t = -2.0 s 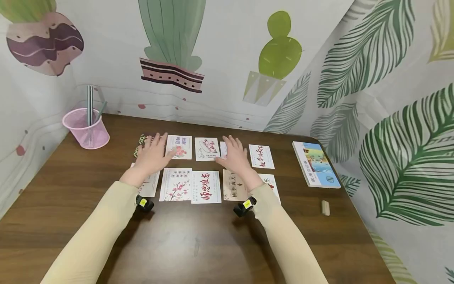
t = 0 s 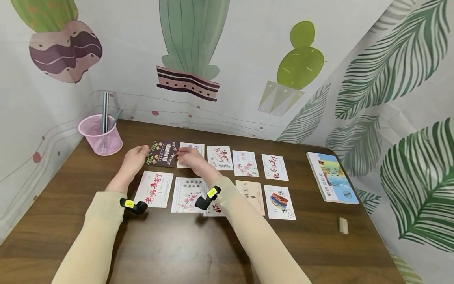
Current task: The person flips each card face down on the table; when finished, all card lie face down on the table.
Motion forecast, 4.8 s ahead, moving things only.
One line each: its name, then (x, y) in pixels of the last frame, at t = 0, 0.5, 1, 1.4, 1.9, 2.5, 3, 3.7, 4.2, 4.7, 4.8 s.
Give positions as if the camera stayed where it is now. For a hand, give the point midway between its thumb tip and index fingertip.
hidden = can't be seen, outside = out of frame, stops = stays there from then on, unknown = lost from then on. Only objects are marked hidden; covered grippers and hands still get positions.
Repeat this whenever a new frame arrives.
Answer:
dark floral card with white back: (162, 154) (162, 153) (163, 153) (163, 152) (162, 145) (161, 144) (159, 150) (158, 153) stops
left hand: (146, 145) (145, 146) (158, 138) (160, 139) (160, 134) (156, 138) (150, 146) (141, 144) (165, 145) (178, 147) (178, 148)
right hand: (179, 155) (176, 151) (175, 152) (173, 149) (169, 140) (167, 141) (167, 152) (167, 154) (191, 147) (207, 152) (208, 153)

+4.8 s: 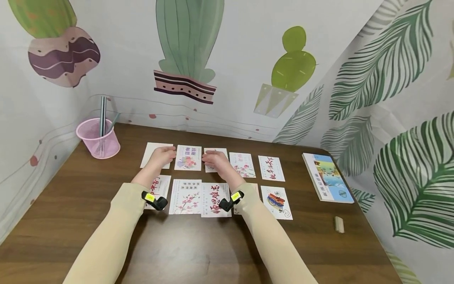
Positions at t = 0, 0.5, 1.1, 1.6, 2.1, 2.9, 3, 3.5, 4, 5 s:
left hand: (175, 150) (176, 152) (177, 152) (181, 147) (189, 147) (188, 140) (189, 140) (186, 143) (180, 148) (172, 148)
right hand: (205, 155) (206, 155) (203, 152) (201, 153) (200, 152) (197, 141) (198, 142) (197, 143) (197, 149) (196, 154)

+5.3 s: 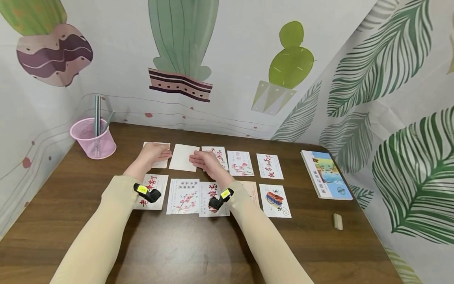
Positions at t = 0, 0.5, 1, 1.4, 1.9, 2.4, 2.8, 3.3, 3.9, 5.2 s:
left hand: (169, 146) (182, 146) (198, 150) (202, 151) (202, 153) (202, 153) (202, 154) (212, 148) (215, 147) (209, 150)
right hand: (193, 153) (211, 148) (230, 151) (230, 153) (230, 152) (230, 151) (224, 155) (224, 155) (228, 146) (227, 146)

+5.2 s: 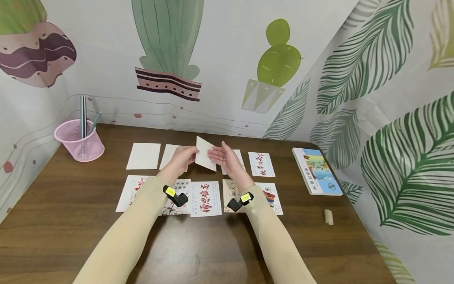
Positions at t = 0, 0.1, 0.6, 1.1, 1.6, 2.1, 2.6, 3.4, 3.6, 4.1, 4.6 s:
left hand: (200, 150) (198, 151) (195, 155) (193, 154) (191, 152) (211, 154) (220, 157) (222, 159) (223, 159) (223, 158) (236, 155)
right hand: (217, 145) (217, 146) (216, 151) (213, 153) (213, 152) (233, 147) (250, 152) (249, 155) (248, 155) (243, 159) (243, 159)

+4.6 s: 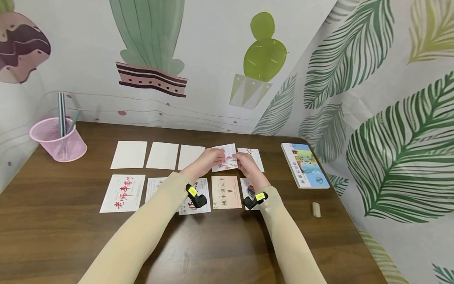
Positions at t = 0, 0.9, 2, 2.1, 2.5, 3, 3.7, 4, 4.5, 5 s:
left hand: (225, 152) (222, 143) (223, 145) (220, 147) (215, 153) (214, 153) (217, 150) (229, 152) (244, 157) (245, 158)
right hand: (232, 156) (234, 144) (236, 143) (236, 145) (233, 149) (231, 152) (236, 149) (254, 149) (270, 154) (269, 154)

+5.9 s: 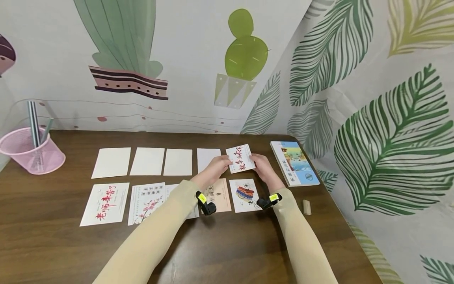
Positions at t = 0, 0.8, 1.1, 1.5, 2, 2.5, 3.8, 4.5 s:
left hand: (232, 159) (244, 155) (245, 153) (246, 148) (246, 147) (239, 152) (226, 160) (214, 161)
right hand: (250, 155) (252, 156) (253, 152) (255, 146) (254, 145) (254, 148) (248, 154) (229, 154)

